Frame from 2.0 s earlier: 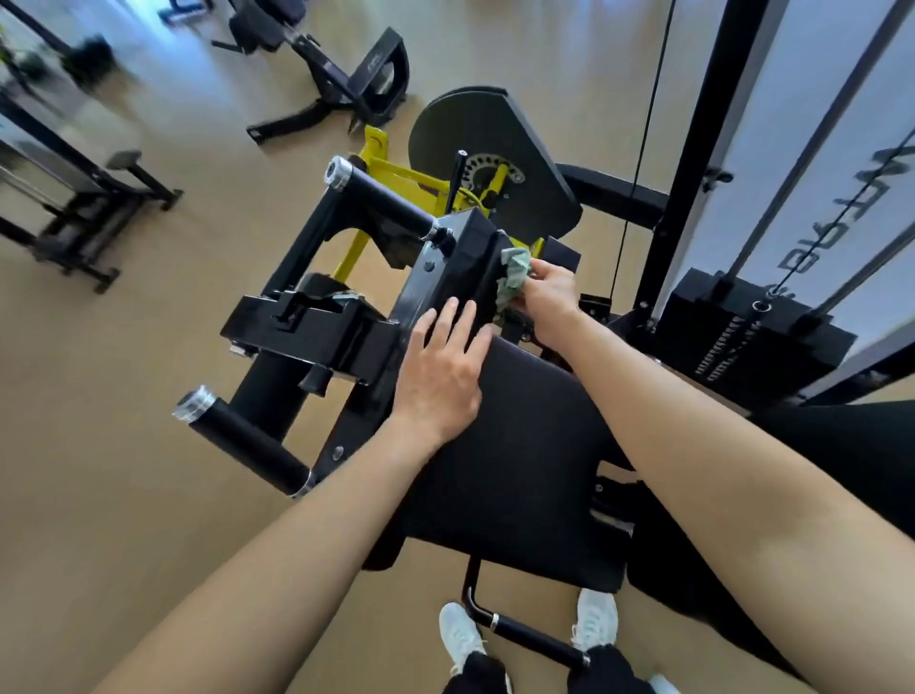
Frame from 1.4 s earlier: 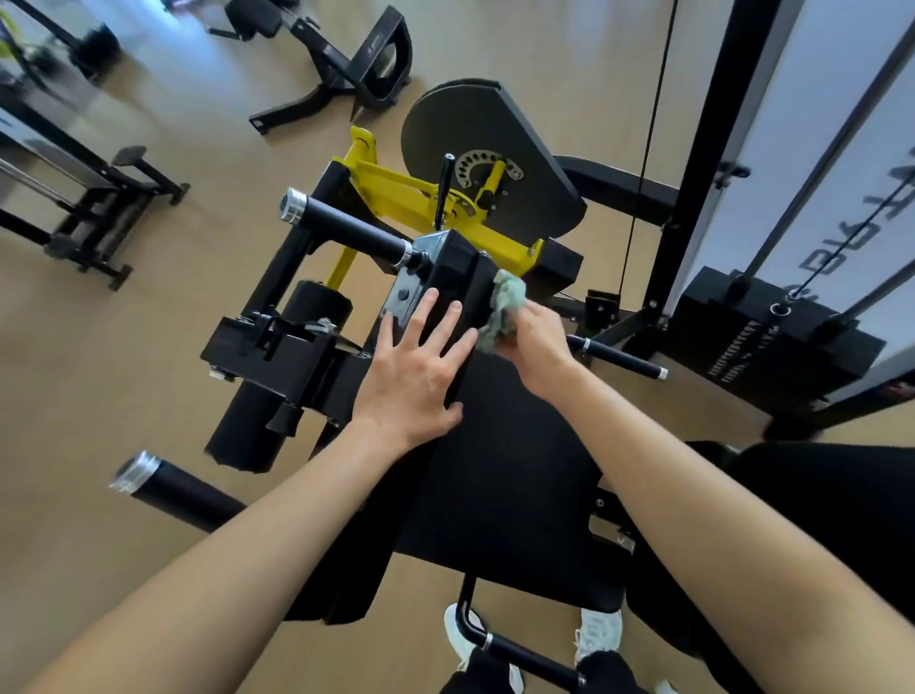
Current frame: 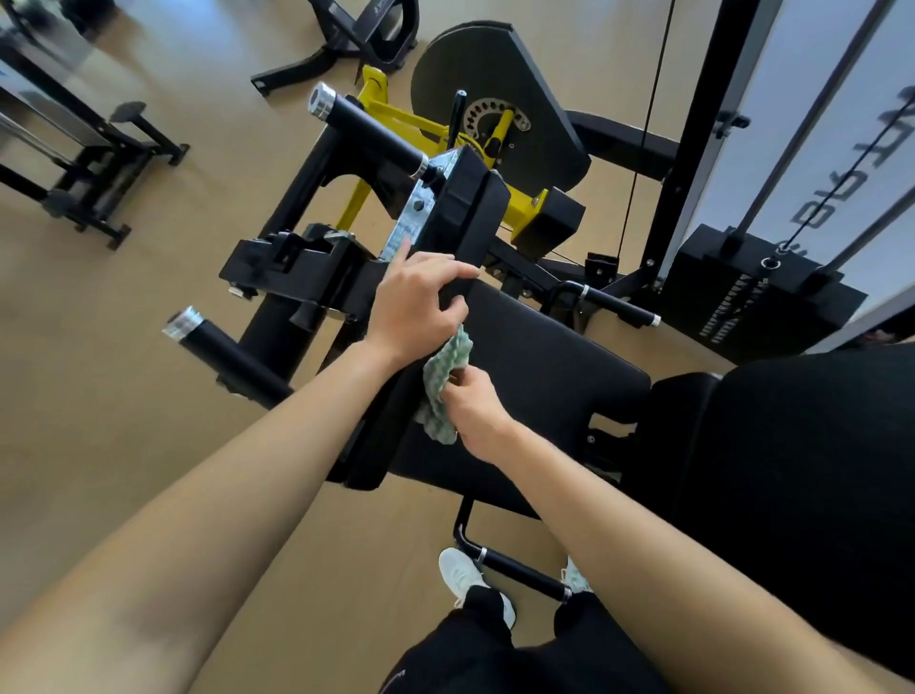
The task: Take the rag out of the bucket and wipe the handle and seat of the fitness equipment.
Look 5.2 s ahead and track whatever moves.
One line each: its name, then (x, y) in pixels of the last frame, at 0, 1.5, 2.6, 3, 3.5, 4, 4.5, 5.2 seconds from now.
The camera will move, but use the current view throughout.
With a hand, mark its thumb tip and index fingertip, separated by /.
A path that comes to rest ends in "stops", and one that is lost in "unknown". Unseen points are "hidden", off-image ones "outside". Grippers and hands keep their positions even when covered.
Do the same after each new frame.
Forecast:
green striped rag: (445, 384) (481, 606) (564, 597) (511, 573) (513, 572) (546, 585) (537, 582) (507, 566)
left hand: (455, 298)/(470, 275) (485, 570)/(498, 555) (554, 586)/(574, 585) (510, 566)/(506, 570) (508, 559)/(489, 562) (533, 574)/(526, 585) (527, 565)/(511, 573) (497, 549)/(495, 556)
right hand: (441, 398)/(426, 391) (492, 632)/(498, 619) (567, 607)/(560, 595) (522, 575)/(509, 566) (511, 567)/(502, 561) (535, 582)/(527, 575) (531, 580)/(523, 575) (500, 563)/(493, 559)

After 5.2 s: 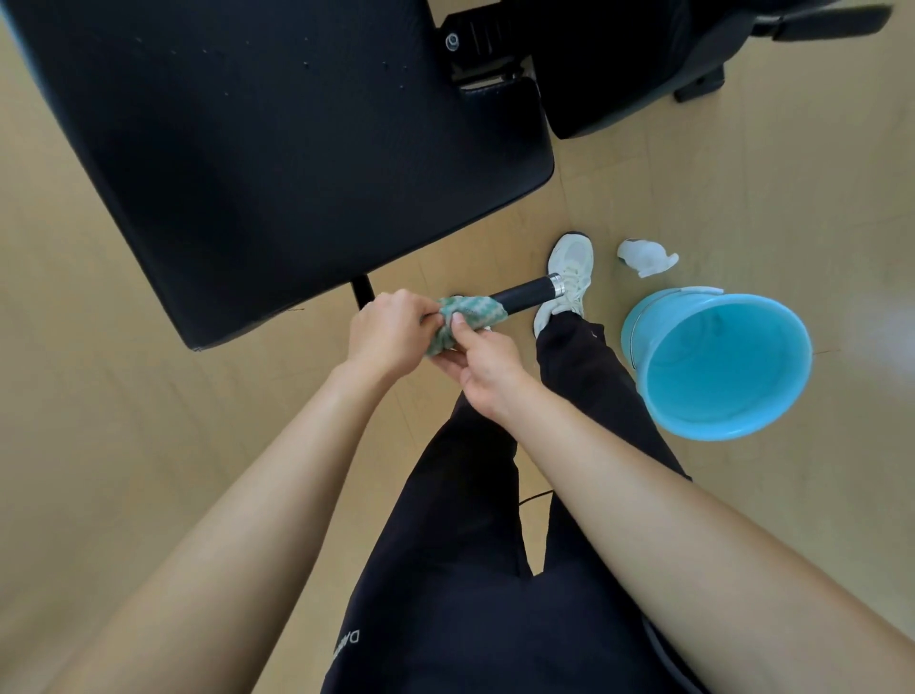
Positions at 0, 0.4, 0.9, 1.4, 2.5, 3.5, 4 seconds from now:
green striped rag: (465, 316) (571, 277) (537, 220) outside outside outside outside
left hand: (437, 307)/(443, 318) (537, 279)/(538, 291) (519, 240)/(520, 229) outside outside outside outside
right hand: (454, 320)/(442, 323) (561, 289)/(556, 289) (555, 222)/(543, 204) outside outside outside outside

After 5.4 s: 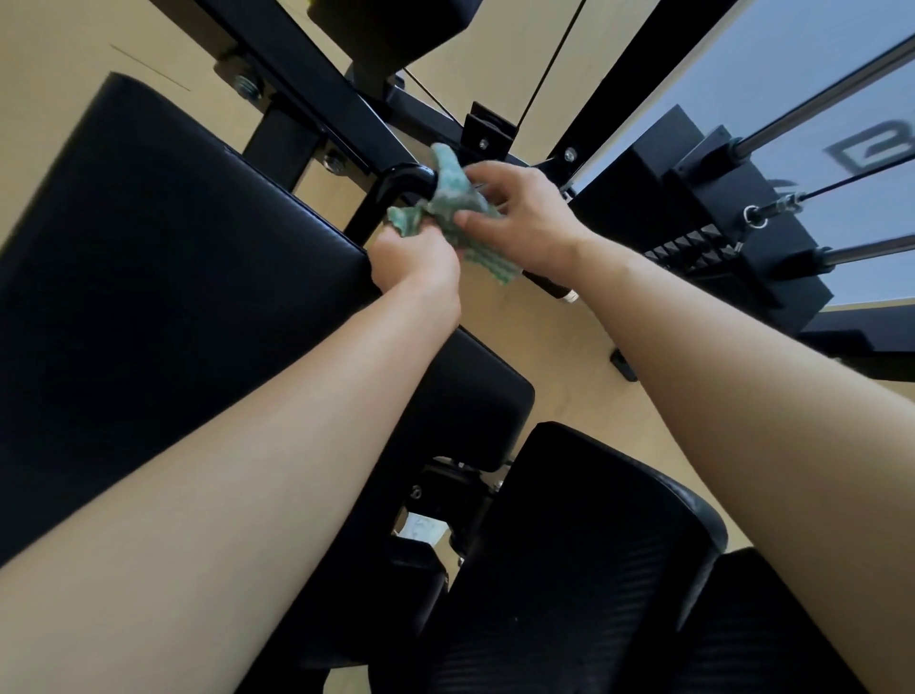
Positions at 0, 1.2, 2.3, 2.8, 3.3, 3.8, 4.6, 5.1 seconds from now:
green striped rag: (452, 213) (441, 478) hidden hidden hidden hidden hidden hidden
left hand: (432, 222)/(423, 218) (419, 473)/(426, 483) unknown
right hand: (458, 216)/(458, 183) (457, 507)/(457, 494) unknown

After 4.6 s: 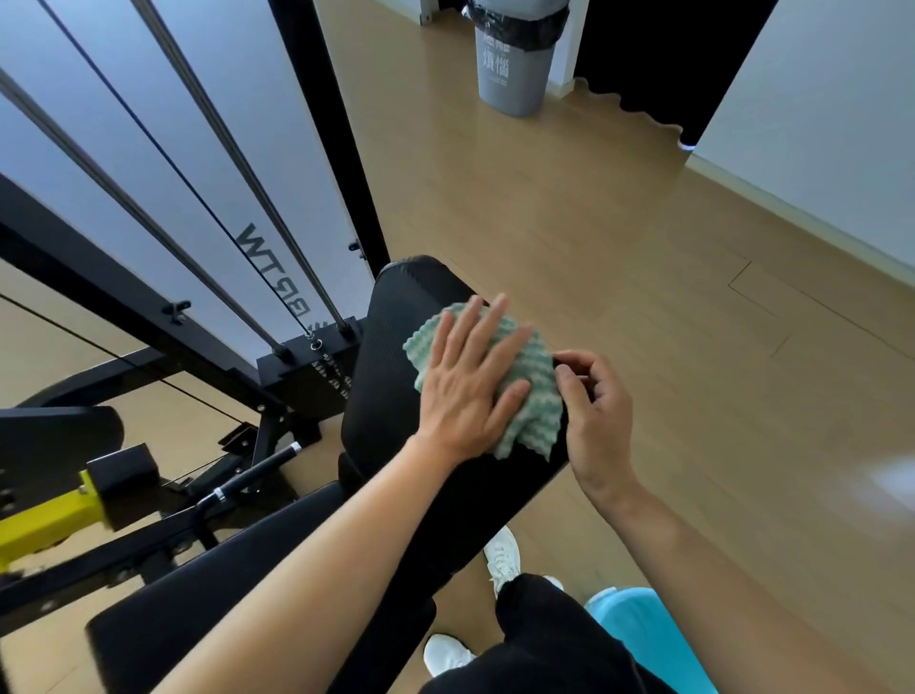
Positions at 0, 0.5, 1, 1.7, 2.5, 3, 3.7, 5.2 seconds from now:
green striped rag: (486, 375) (402, 328) (375, 411) (468, 445) (460, 481) (489, 437) (438, 518) (415, 461)
left hand: (524, 369)/(521, 323) (381, 289)/(395, 302) (356, 377)/(355, 389) (481, 440)/(435, 398) (510, 508)/(481, 451) (561, 468)/(529, 411) (495, 537)/(439, 482) (435, 497)/(416, 451)
right hand: (560, 368)/(551, 363) (567, 375)/(553, 398) (599, 406)/(544, 381) (578, 425)/(569, 409) (567, 426)/(588, 388) (568, 438)/(601, 391) (565, 436)/(606, 399) (438, 502)/(418, 466)

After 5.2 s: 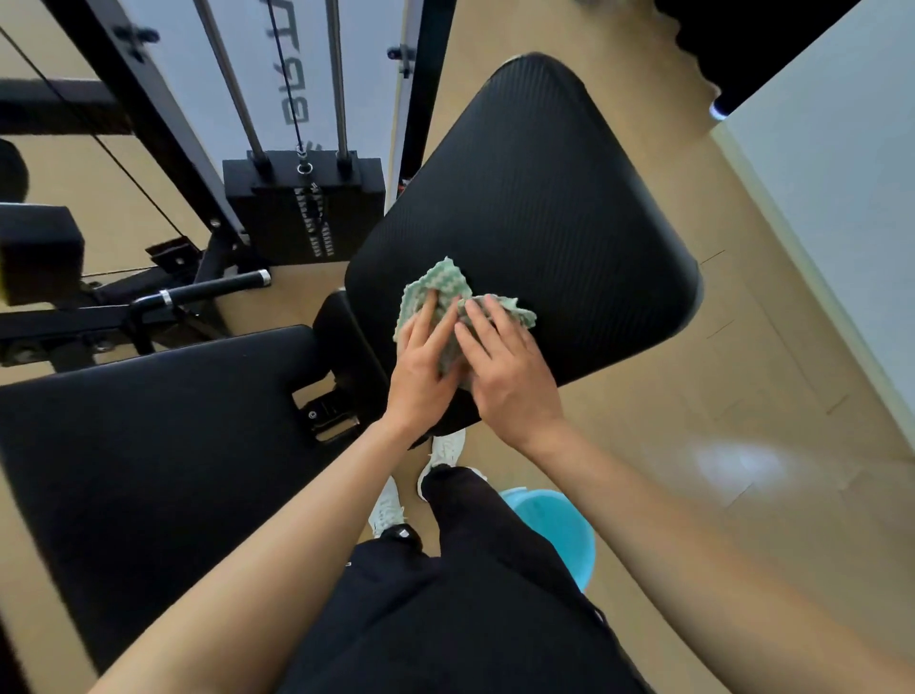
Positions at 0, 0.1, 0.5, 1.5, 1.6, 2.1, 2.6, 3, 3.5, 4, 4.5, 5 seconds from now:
green striped rag: (455, 310) (447, 316) (448, 312) (399, 312) (392, 273) (419, 379) (418, 246) (476, 304) (515, 234) (509, 292) (376, 312) (361, 372)
left hand: (459, 354)/(453, 302) (453, 360)/(440, 304) (461, 347)/(433, 289) (423, 336)/(385, 296) (415, 299)/(377, 256) (451, 410)/(402, 373) (434, 271)/(400, 228) (492, 352)/(462, 298) (512, 265)/(500, 205) (515, 344)/(497, 289) (390, 340)/(360, 315) (383, 397)/(352, 383)
right hand: (475, 357)/(464, 314) (468, 362)/(456, 316) (463, 364)/(457, 302) (414, 348)/(398, 296) (405, 308)/(390, 255) (456, 424)/(426, 378) (437, 286)/(432, 227) (503, 359)/(502, 301) (537, 296)/(547, 236) (518, 363)/(544, 301) (395, 353)/(380, 304) (383, 402)/(358, 370)

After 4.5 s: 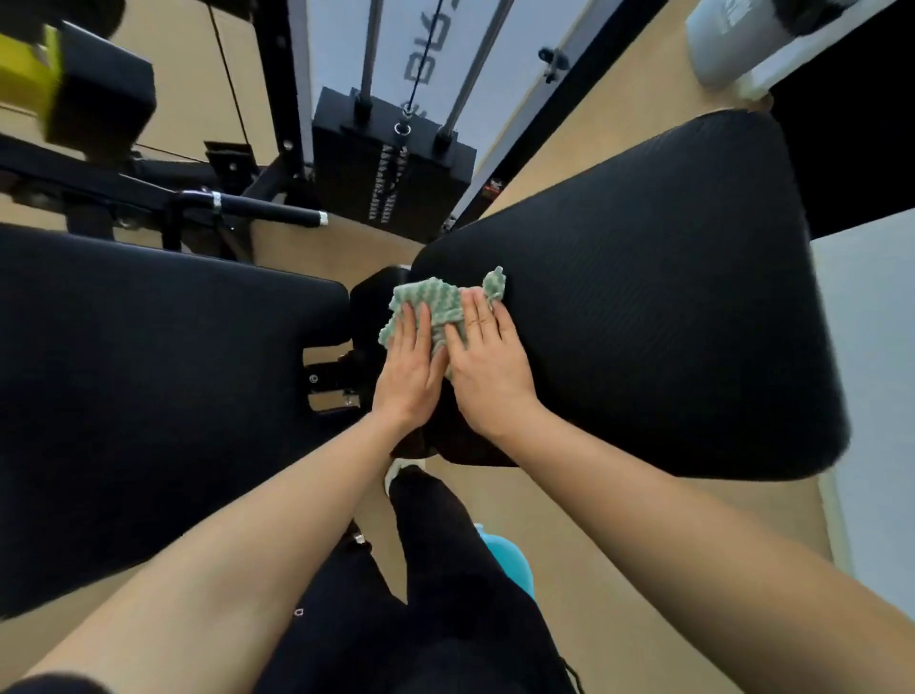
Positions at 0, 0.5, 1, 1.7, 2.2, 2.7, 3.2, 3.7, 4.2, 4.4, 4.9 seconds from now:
green striped rag: (440, 308) (391, 360) (388, 359) (365, 297) (352, 318) (370, 312) (375, 291) (369, 321) (370, 317) (374, 302) (379, 414)
left hand: (442, 342)/(418, 303) (402, 394)/(373, 366) (395, 384)/(367, 371) (366, 313)/(353, 297) (343, 367)/(352, 361) (364, 290)/(366, 278) (362, 292)/(365, 280) (371, 360)/(358, 338) (373, 334)/(355, 320) (383, 323)/(359, 306) (386, 431)/(369, 402)
right hand: (446, 359)/(451, 302) (406, 402)/(391, 358) (400, 383)/(383, 344) (376, 307)/(378, 269) (349, 345)/(340, 325) (374, 325)/(363, 277) (386, 290)/(369, 255) (383, 374)/(360, 351) (375, 359)/(362, 324) (390, 322)/(393, 306) (395, 455)/(394, 433)

